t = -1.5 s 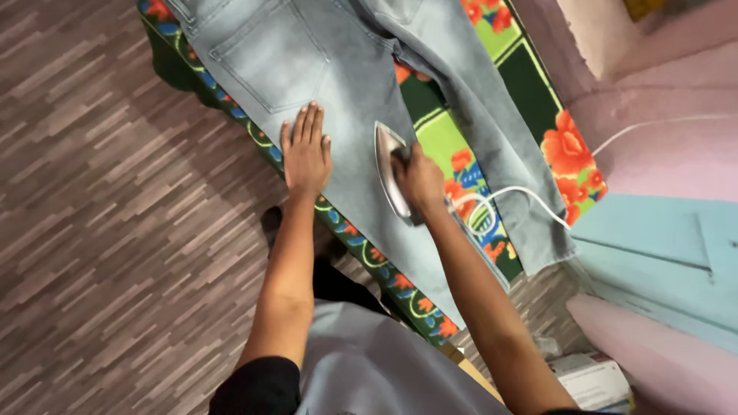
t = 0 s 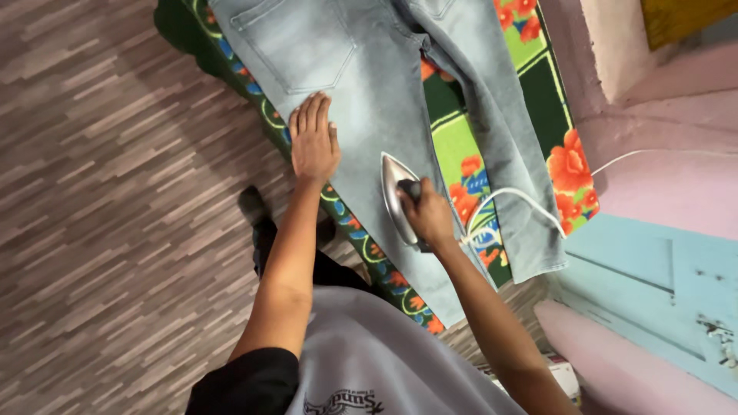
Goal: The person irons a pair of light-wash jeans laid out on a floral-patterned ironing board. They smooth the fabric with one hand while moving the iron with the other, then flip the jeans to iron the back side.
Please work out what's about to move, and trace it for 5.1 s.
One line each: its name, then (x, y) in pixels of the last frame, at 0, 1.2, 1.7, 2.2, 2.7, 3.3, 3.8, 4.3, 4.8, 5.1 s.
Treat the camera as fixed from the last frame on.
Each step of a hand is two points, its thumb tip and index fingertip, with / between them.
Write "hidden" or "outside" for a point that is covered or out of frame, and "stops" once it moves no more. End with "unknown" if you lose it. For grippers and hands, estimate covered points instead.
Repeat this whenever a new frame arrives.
clothes iron with white cord: (402, 202) (328, 149) (368, 197) (358, 113) (366, 127) (366, 181) (381, 154) (381, 133) (382, 135) (389, 131)
left hand: (334, 125)/(327, 97) (276, 118)/(266, 77) (300, 116)/(308, 74) (298, 126)/(303, 76) (293, 121)/(304, 74) (286, 124)/(304, 77) (280, 115)/(288, 74) (316, 197)/(318, 163) (320, 182)/(315, 152) (319, 179)/(319, 145)
right hand: (398, 191)/(420, 188) (322, 139)/(344, 131) (365, 192)/(383, 187) (360, 90)/(382, 96) (373, 107)/(392, 115) (372, 166)/(389, 175) (387, 138)/(406, 143) (385, 112)/(409, 106) (388, 113)/(407, 118) (400, 103)/(423, 105)

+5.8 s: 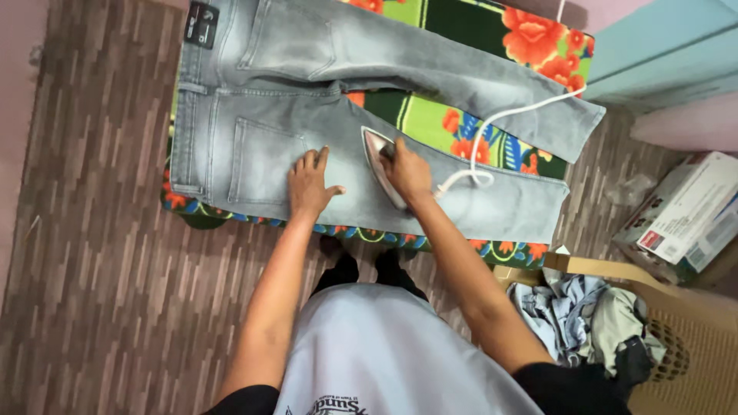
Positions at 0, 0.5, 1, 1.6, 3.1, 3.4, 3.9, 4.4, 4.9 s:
clothes iron with white cord: (384, 166) (432, 201) (448, 214) (427, 204) (564, 217) (569, 247) (557, 217) (583, 244) (617, 247)
left hand: (347, 191)/(325, 146) (347, 182)/(317, 141) (353, 180)/(319, 141) (365, 190)/(368, 160) (447, 201)/(453, 171) (470, 203)/(464, 178) (425, 218)/(405, 198) (456, 223)/(450, 201) (525, 243)/(533, 237)
right hand: (382, 158)/(398, 146) (431, 185)/(452, 184) (452, 202)/(470, 202) (426, 198)/(443, 192) (567, 205)/(581, 208) (574, 223)/(591, 224) (559, 206)/(574, 199) (588, 229)/(604, 229) (627, 237)/(641, 237)

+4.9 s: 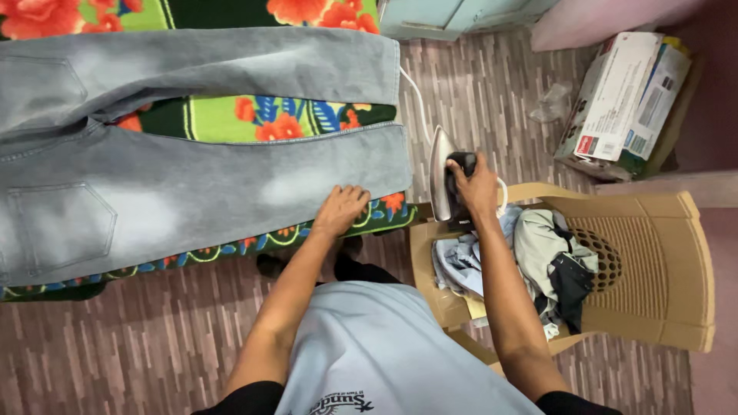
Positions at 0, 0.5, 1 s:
clothes iron with white cord: (451, 176) (433, 171) (376, 187)
left hand: (361, 207)/(366, 198) (302, 206)/(302, 195) (333, 203)/(341, 145)
right hand: (450, 163)/(473, 156) (430, 154)/(454, 145) (374, 173)/(400, 164)

